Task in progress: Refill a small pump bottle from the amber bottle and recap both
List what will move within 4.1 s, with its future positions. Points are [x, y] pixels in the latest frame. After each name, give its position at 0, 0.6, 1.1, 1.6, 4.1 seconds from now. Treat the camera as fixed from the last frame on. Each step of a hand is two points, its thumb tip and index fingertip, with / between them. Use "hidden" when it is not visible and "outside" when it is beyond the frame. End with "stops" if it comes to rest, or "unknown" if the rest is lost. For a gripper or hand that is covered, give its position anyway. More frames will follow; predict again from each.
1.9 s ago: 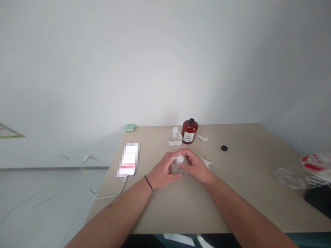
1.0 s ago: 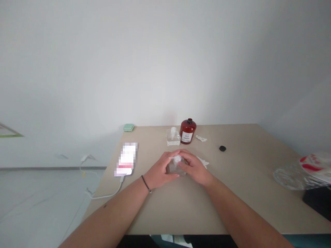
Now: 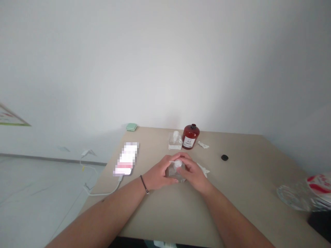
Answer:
clear square pump bottle: [176, 172] [176, 171] [176, 170] [170, 160] [178, 167]
crumpled white tissue: [204, 170] [204, 170] [199, 167] [176, 161] hidden
left hand: [179, 182]/[181, 154] [179, 183]/[175, 148] [178, 183]/[174, 162] [176, 166]/[169, 148] [181, 176]/[178, 156]
right hand: [177, 167]/[173, 160] [175, 165]/[175, 162] [201, 170]/[194, 165] [178, 155]/[172, 151] unknown

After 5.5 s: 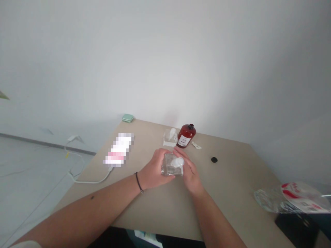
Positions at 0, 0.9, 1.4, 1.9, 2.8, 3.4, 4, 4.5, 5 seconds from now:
clear square pump bottle: [173, 165] [167, 152] [171, 163] [170, 156] [173, 163] [171, 159] [168, 158] [174, 170] [171, 157]
left hand: [174, 177]/[171, 154] [173, 160]/[163, 146] [174, 175]/[170, 151] [177, 168]/[166, 147] [176, 177]/[170, 152] [174, 171]/[166, 146] [175, 167]/[164, 150] [178, 185]/[172, 157] [175, 172]/[168, 151]
right hand: [182, 158]/[173, 152] [181, 158]/[175, 148] [182, 154]/[174, 148] [186, 156]/[181, 145] [186, 155]/[177, 147] [183, 153]/[173, 148] [183, 161]/[181, 147] [182, 154]/[174, 148] [186, 155]/[178, 147]

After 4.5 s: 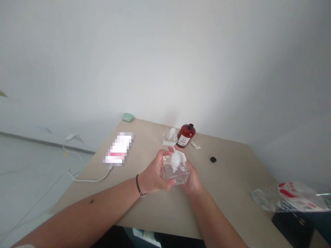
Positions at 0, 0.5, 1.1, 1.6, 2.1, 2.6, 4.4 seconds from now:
clear square pump bottle: [174, 169] [171, 157] [177, 158] [171, 158] [170, 158] [176, 169] hidden
crumpled white tissue: [183, 158] [183, 162] [189, 157] [183, 161] [179, 164] [181, 156] [171, 178]
left hand: [178, 184]/[172, 156] [176, 170]/[168, 150] [174, 160]/[171, 148] [176, 170]/[168, 152] [177, 168]/[167, 150] [180, 186]/[175, 158] unknown
right hand: [182, 153]/[174, 148] [186, 154]/[178, 146] [191, 153]/[184, 145] [184, 155]/[178, 146] [180, 153]/[172, 147] [181, 154]/[175, 147] [171, 169]/[167, 165]

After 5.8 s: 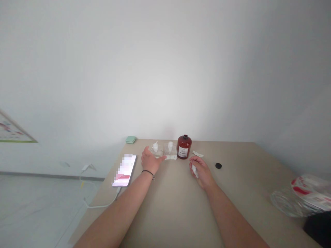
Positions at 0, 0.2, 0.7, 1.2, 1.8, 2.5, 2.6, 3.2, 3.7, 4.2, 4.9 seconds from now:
amber bottle with white label: [184, 147] [184, 147] [184, 147] [184, 147] [173, 174] [166, 172] [163, 172] [171, 179] [174, 185] [174, 184] [178, 182]
crumpled white tissue: [194, 170] [194, 169] [196, 171] [198, 172] [193, 173] [182, 175] [179, 176] [169, 182] [169, 188] [168, 189] [170, 187]
left hand: [163, 156]/[149, 147] [163, 158]/[150, 146] [164, 158]/[153, 144] [192, 148]/[180, 126] [180, 175]/[169, 150] [169, 182]/[164, 160] [167, 179]/[162, 159] [175, 194]/[172, 169] [180, 205]/[176, 174] [176, 205]/[175, 169] [176, 200]/[175, 168]
right hand: [190, 160]/[191, 161] [190, 160]/[190, 161] [189, 160]/[189, 162] [190, 161]/[189, 163] [189, 162]/[187, 165] [187, 178]/[180, 165] [186, 181]/[177, 165] [184, 182]/[175, 168] [186, 186]/[173, 181] [187, 188]/[177, 181] [183, 179]/[182, 178]

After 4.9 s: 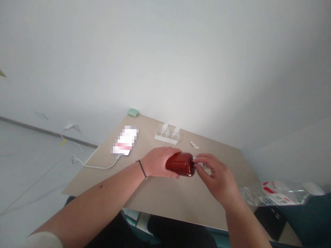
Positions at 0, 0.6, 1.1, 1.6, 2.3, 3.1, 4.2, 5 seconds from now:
amber bottle with white label: [180, 164] [184, 162] [180, 155] [178, 153] [177, 153] [179, 157] [179, 160] [179, 160]
black bottle cap: [210, 159] [210, 159] [210, 159] [210, 159] [212, 156] [189, 147] [190, 150] [191, 150]
crumpled white tissue: [203, 167] [205, 165] [200, 165] [198, 167] [195, 160] [195, 160] hidden hidden
left hand: [181, 179]/[183, 152] [185, 177]/[187, 150] [175, 158]/[186, 147] [180, 162]/[176, 141] [179, 164]/[179, 143] [183, 169]/[185, 146] [182, 168]/[186, 150] [182, 170]/[186, 150]
right hand: [196, 163]/[193, 162] [200, 158]/[197, 160] [200, 156]/[195, 156] [198, 163]/[195, 161] [208, 153]/[208, 153] [191, 147]/[186, 141] [201, 146]/[190, 141] [197, 149]/[188, 144]

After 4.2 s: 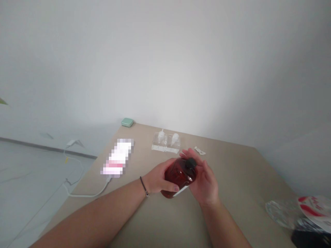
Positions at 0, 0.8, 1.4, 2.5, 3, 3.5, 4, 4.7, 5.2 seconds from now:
amber bottle with white label: [178, 177] [179, 177] [183, 188] [176, 168] [178, 170] [175, 199] [178, 173] [182, 176] [171, 165]
black bottle cap: [190, 164] [191, 165] [199, 185] [185, 153] [189, 160] [185, 167] [188, 157] [193, 160] [175, 144]
left hand: [180, 192]/[187, 163] [181, 193]/[187, 162] [182, 213]/[192, 176] [180, 181]/[174, 155] [185, 188]/[178, 160] [174, 197]/[188, 184] [186, 187]/[182, 162] [186, 181]/[182, 162] [176, 167]/[171, 151]
right hand: [203, 158]/[190, 152] [198, 164]/[187, 157] [188, 188]/[198, 184] unknown

